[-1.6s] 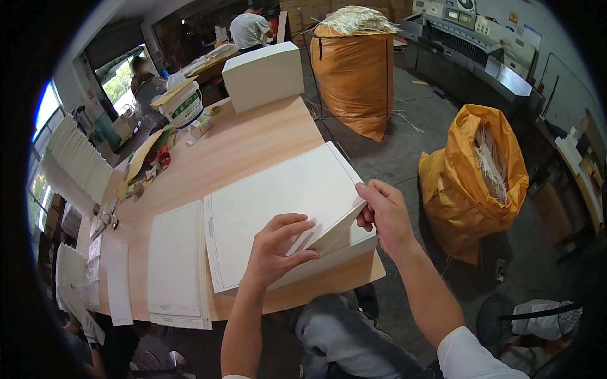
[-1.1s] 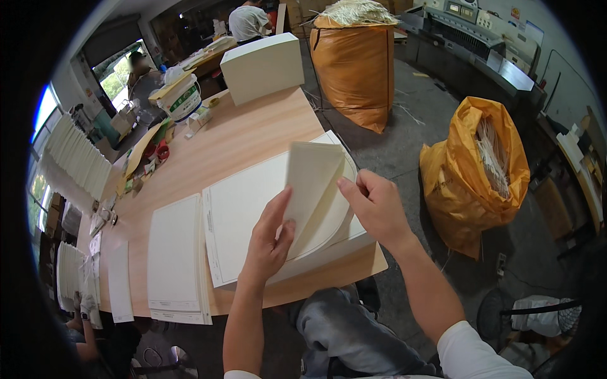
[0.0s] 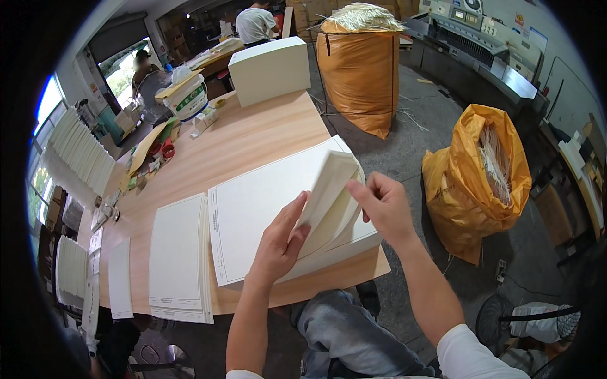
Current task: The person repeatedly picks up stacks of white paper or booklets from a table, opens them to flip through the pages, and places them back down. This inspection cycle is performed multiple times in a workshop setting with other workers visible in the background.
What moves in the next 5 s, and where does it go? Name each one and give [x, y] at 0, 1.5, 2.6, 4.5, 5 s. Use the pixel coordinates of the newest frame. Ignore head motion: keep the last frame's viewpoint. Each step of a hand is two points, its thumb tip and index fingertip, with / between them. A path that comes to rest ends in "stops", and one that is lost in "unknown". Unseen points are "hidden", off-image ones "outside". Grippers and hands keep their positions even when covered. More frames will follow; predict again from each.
first bundle of white bordered sheets: [277, 201] [296, 230] [179, 259] [180, 254] [180, 254]
second bundle of white bordered sheets: hidden hidden [284, 214] [283, 200] [281, 202]
left hand: [315, 232]/[316, 206] [260, 307]/[254, 301] [177, 306]/[179, 299] [329, 247]/[323, 216] [317, 235]/[315, 207]
right hand: [353, 183]/[366, 204] [337, 260]/[335, 244] [343, 251]/[334, 230] [364, 180]/[373, 200] [357, 182]/[366, 203]

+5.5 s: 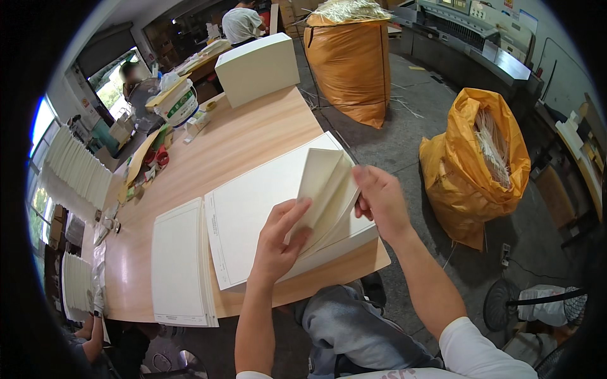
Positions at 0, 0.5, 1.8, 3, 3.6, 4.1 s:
second bundle of white bordered sheets: [275, 201] [279, 200] [293, 208] [158, 253] [175, 260] [167, 261]
staggered pile of white sheets: [178, 279] [178, 279] [178, 279] [178, 279] [178, 279] [168, 272]
left hand: [315, 232]/[308, 205] [320, 241]/[314, 209] [219, 279]/[219, 269] [171, 305]/[171, 296] [184, 308]/[192, 312] [217, 253]/[196, 234]
right hand: [349, 175]/[359, 196] [353, 173]/[363, 196] [326, 262]/[327, 241] [396, 223]/[400, 209] [382, 238]/[381, 233] [380, 237]/[381, 235]

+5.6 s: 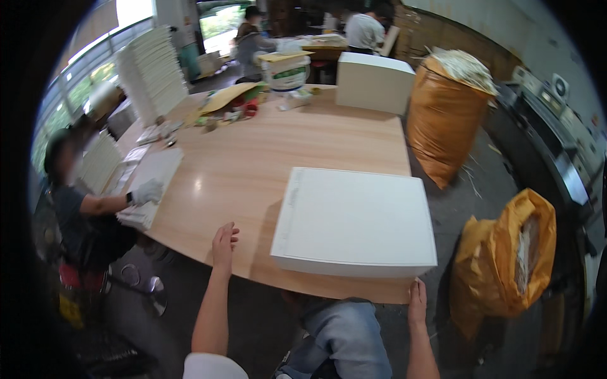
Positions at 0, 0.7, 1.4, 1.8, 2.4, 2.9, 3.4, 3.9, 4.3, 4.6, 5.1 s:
third bundle of white bordered sheets: [354, 217] [354, 217] [361, 227] [355, 222] [350, 220] [354, 219] [354, 218] [356, 216] [358, 218] [352, 218] [353, 220]
left hand: [227, 227]/[230, 222] [254, 256]/[255, 243] [368, 249]/[376, 243] [374, 263]/[375, 244] [371, 260]/[380, 234] [372, 269]/[382, 241] [373, 275]/[386, 244] [372, 266]/[387, 246] [372, 275]/[386, 247] [369, 278]/[388, 253] [270, 256]/[278, 241]
right hand: [419, 282]/[415, 275] [417, 271]/[417, 255] [421, 262]/[432, 279] [421, 237]/[424, 257] [420, 233]/[421, 254] [427, 230]/[422, 252] [427, 230]/[423, 250] [427, 230]/[425, 251] [444, 240]/[433, 260] [384, 282]/[391, 271] [366, 290]/[375, 276]

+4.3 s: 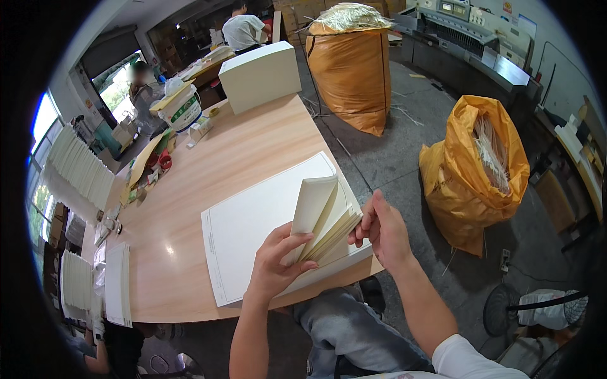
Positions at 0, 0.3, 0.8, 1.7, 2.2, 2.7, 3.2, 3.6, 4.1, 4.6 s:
third bundle of white bordered sheets: [270, 222] [270, 223] [281, 221] [261, 247] [175, 271] [189, 270] [188, 272] stops
left hand: [318, 266]/[312, 234] [319, 269]/[319, 239] [229, 290]/[226, 275] [230, 320]/[230, 305] [186, 317]/[184, 307] [191, 312]/[194, 306] [189, 320]/[200, 324] [224, 294]/[228, 282] stops
right hand: [369, 197]/[368, 224] [335, 267]/[336, 253] [325, 280]/[330, 261] [328, 272]/[325, 251] [328, 272]/[329, 243] [379, 231]/[376, 211] [372, 231]/[365, 217] stops

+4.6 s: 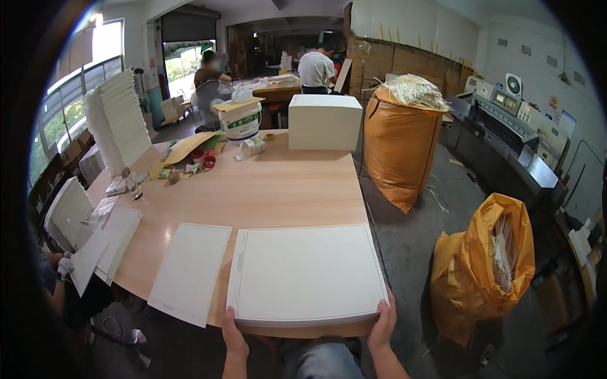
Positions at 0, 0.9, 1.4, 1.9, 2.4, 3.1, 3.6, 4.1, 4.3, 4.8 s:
left hand: [226, 307]/[232, 299] [227, 307]/[234, 297] [231, 308]/[236, 299] [325, 291]/[323, 277] [338, 300]/[338, 296] [338, 299]/[341, 293] [339, 298]/[341, 291] [334, 298]/[340, 287] stops
right hand: [383, 301]/[382, 285] [384, 299]/[382, 284] [387, 295]/[385, 280] [392, 293]/[385, 278] [388, 295]/[385, 282] [395, 296]/[401, 306] [405, 279]/[411, 293] [386, 273]/[389, 290] [383, 271]/[386, 288] [376, 272]/[385, 289]

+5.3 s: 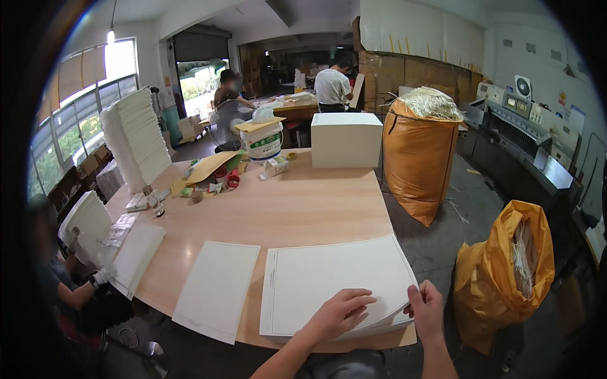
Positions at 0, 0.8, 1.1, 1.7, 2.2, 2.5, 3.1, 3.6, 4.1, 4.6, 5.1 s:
fourth bundle of white bordered sheets: [336, 284] [337, 283] [337, 288] [332, 286] [334, 284] [335, 284] [334, 282] [333, 281] [333, 283] [345, 299] [259, 272]
left hand: [364, 309]/[374, 299] [363, 309]/[373, 300] [362, 315]/[370, 299] [363, 314]/[368, 286] [367, 323]/[371, 298] [365, 317]/[375, 302] [369, 325]/[377, 302] [365, 330]/[382, 308] [262, 323]/[266, 311] [285, 344]/[293, 338] [225, 330]/[229, 320]
right hand: [411, 284]/[416, 301] [409, 284]/[413, 301] [405, 285]/[414, 301] [402, 282]/[407, 299] [407, 279]/[410, 298] [409, 277]/[412, 295] [410, 277]/[412, 295] [376, 331]/[380, 320] [362, 334]/[370, 324] [365, 334]/[374, 317] [374, 328]/[381, 310]

